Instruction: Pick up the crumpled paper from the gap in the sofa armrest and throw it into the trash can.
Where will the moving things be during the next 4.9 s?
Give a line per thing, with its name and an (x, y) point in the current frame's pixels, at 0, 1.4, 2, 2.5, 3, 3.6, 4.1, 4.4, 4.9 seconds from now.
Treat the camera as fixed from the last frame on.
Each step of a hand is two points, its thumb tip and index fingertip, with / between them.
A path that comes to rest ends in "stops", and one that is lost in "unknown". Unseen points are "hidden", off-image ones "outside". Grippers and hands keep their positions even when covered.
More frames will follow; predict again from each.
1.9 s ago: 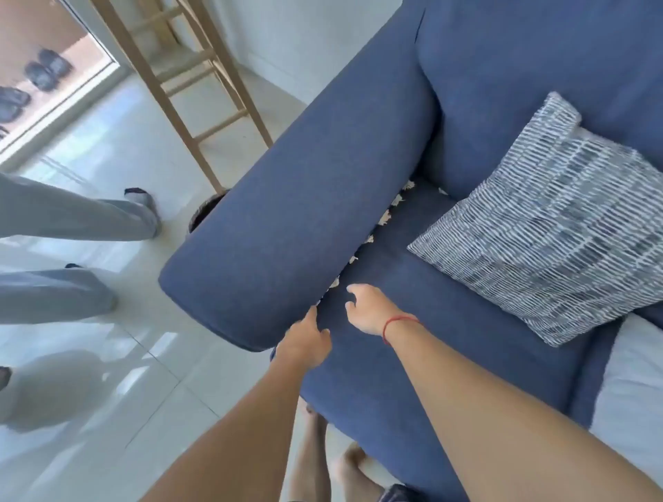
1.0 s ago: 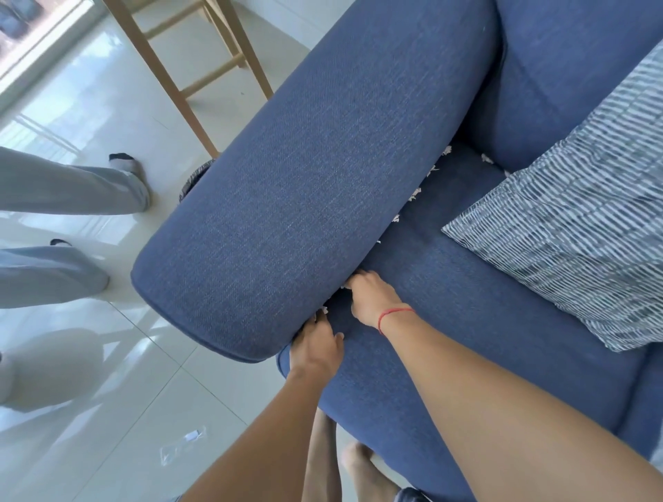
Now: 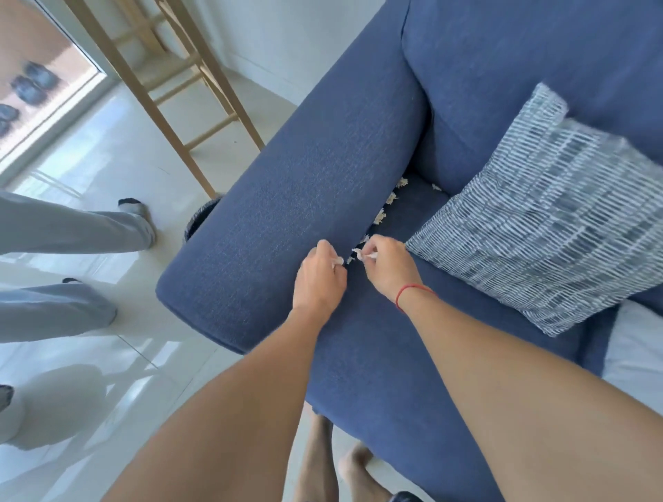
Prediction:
crumpled white paper scrap: hidden hidden hidden hidden hidden (374, 211) (220, 157) (159, 171) hidden
crumpled white paper scrap: (366, 239) (366, 239) (366, 239) (366, 239) (366, 240) (391, 195) (267, 141) (189, 153) hidden
left hand: (335, 261)/(330, 259) (188, 175)/(188, 167) (386, 215)/(381, 225) (372, 264)/(360, 241) (364, 270)/(357, 259) (372, 212)/(373, 207) (217, 152)/(222, 148) (155, 174)/(163, 175) (202, 151)/(199, 148)
right hand: (369, 254)/(364, 256) (267, 147)/(257, 133) (439, 201)/(433, 185) (394, 244)/(383, 233) (378, 255)/(359, 245) (398, 193)/(390, 195) (276, 133)/(272, 142) (194, 149)/(196, 153) (254, 134)/(256, 127)

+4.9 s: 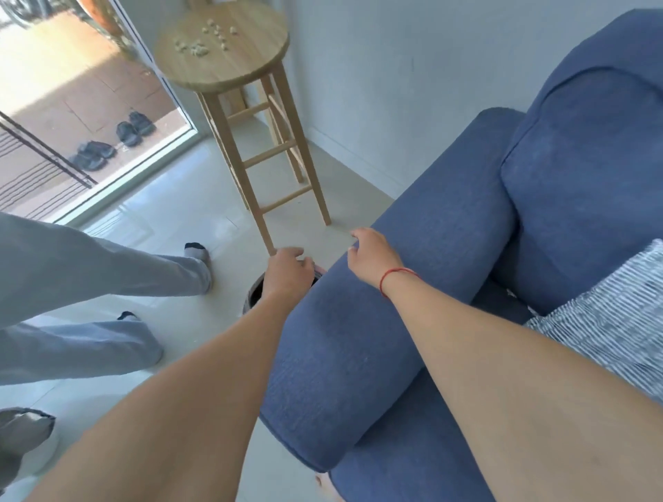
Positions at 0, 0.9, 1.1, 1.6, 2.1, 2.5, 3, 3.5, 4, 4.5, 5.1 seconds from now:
crumpled white paper scrap: (446, 313) (446, 313) (446, 313) (446, 313) (450, 319) (493, 295) (383, 241) (264, 253) hidden hidden hidden
crumpled white paper scrap: (460, 296) (460, 296) (460, 296) (460, 296) (472, 306) (521, 284) (430, 247) (295, 250) hidden hidden hidden
left hand: (306, 256)/(299, 246) (482, 331)/(471, 317) (469, 336)/(461, 314) (459, 339)/(453, 311) (462, 339)/(454, 318) (505, 299)/(493, 292) (389, 243)/(385, 263) (261, 253)/(267, 268) (311, 253)/(301, 241) (450, 247)/(433, 216) (481, 219)/(438, 189)
right hand: (356, 244)/(355, 233) (505, 313)/(493, 300) (484, 321)/(469, 308) (472, 316)/(454, 303) (485, 317)/(476, 308) (533, 289)/(527, 277) (440, 255)/(429, 250) (297, 255)/(292, 244) (365, 245)/(357, 225) (478, 287)/(478, 272) (460, 295)/(463, 282)

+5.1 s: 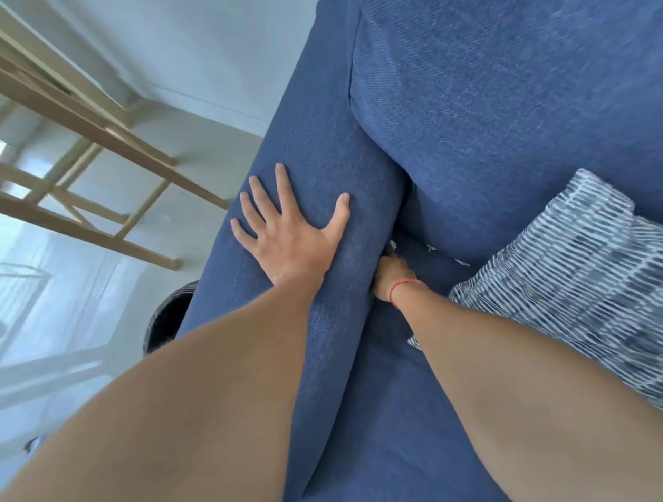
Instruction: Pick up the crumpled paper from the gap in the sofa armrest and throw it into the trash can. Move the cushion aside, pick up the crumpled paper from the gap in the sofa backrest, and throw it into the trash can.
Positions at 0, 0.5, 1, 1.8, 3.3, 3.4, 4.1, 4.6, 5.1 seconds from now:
crumpled white paper scrap: (392, 245) hidden hidden (379, 265) (113, 369) (110, 374) hidden hidden hidden
left hand: (347, 198)/(278, 166) (348, 197)/(281, 166) (350, 198)/(283, 167) (311, 247)/(269, 207) (91, 378)/(100, 375) (91, 381)/(103, 381) (167, 355)/(183, 354) (374, 302)/(333, 258) outside
right hand: (372, 278)/(375, 254) (377, 270)/(381, 236) (393, 257)/(387, 255) (378, 273)/(377, 284) (164, 349)/(179, 309) (161, 351)/(179, 309) (178, 347)/(189, 303) (455, 287)/(479, 223) outside

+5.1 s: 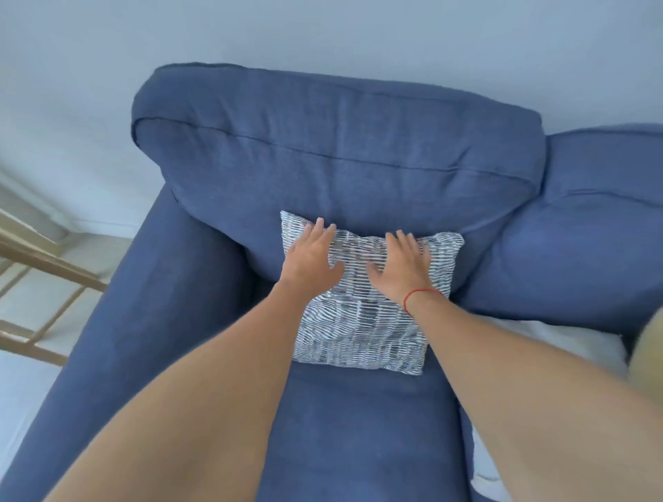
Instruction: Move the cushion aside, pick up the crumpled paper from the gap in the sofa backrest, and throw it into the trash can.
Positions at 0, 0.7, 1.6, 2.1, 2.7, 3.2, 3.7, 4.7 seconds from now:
striped blue and white cushion: (363, 300) (340, 325) (331, 454) stops
crumpled white paper scrap: (281, 286) (281, 286) (281, 286) (281, 286) (281, 286) (268, 294) (251, 305) outside
crumpled white paper scrap: (304, 290) (304, 290) (304, 290) (304, 290) (304, 290) (308, 291) (283, 298) (16, 394)
left hand: (344, 260)/(331, 221) (316, 349)/(302, 324) (295, 347)/(285, 310) (282, 331)/(276, 310) (284, 313)/(290, 283) (285, 317)/(282, 289) (247, 302)/(251, 298) outside
right hand: (370, 263)/(388, 236) (336, 336)/(354, 318) (332, 347)/(335, 329) (304, 336)/(307, 316) (301, 313)/(296, 285) (304, 311)/(301, 287) (280, 296)/(286, 293) (20, 391)/(28, 388)

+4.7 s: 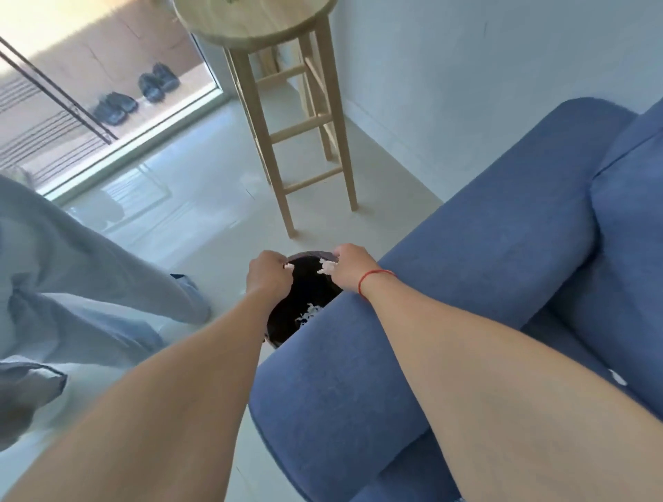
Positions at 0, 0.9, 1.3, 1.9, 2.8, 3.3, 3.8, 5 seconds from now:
crumpled white paper scrap: (628, 382) (628, 382) (628, 382) (628, 382) (632, 382) outside (529, 253) hidden
crumpled white paper scrap: hidden hidden hidden hidden outside outside (584, 272) hidden
left hand: (285, 265)/(285, 261) outside/(655, 323) outside/(659, 383) (612, 408)/(630, 381) (629, 404)/(630, 386) outside (532, 252)/(525, 274) (491, 245)/(476, 238)
right hand: (335, 269)/(333, 266) outside outside (651, 439)/(650, 395) (660, 443)/(659, 415) outside (591, 266)/(573, 280) (552, 254)/(549, 237)

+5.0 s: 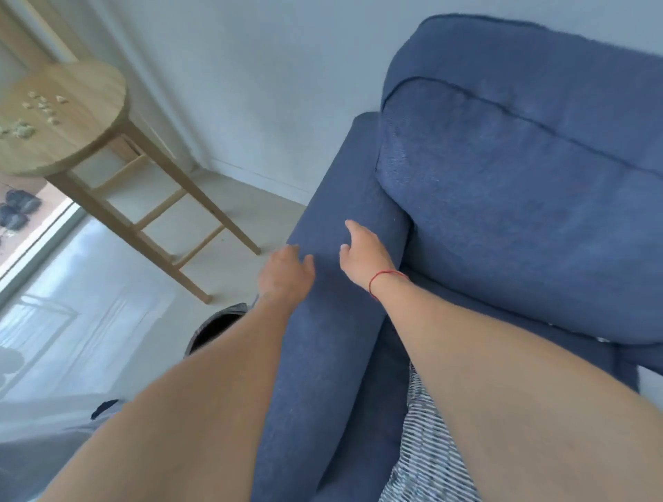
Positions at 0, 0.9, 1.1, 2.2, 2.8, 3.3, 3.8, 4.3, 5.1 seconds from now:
crumpled white paper scrap: hidden hidden hidden hidden (455, 278) (190, 312) hidden hidden hidden
crumpled white paper scrap: hidden hidden hidden hidden (491, 283) (244, 285) hidden hidden hidden
left hand: (308, 255)/(303, 253) (549, 341)/(534, 323) (560, 342)/(552, 323) (554, 338)/(544, 329) (451, 280)/(450, 290) (187, 311)/(190, 309) (205, 308)/(198, 298) (422, 254)/(407, 234) (588, 351)/(577, 331)
right hand: (350, 244)/(350, 231) (577, 359)/(575, 339) (576, 364)/(574, 330) (589, 355)/(578, 339) (497, 283)/(491, 289) (246, 283)/(242, 291) (269, 289)/(258, 286) (468, 259)/(459, 245) (621, 370)/(616, 348)

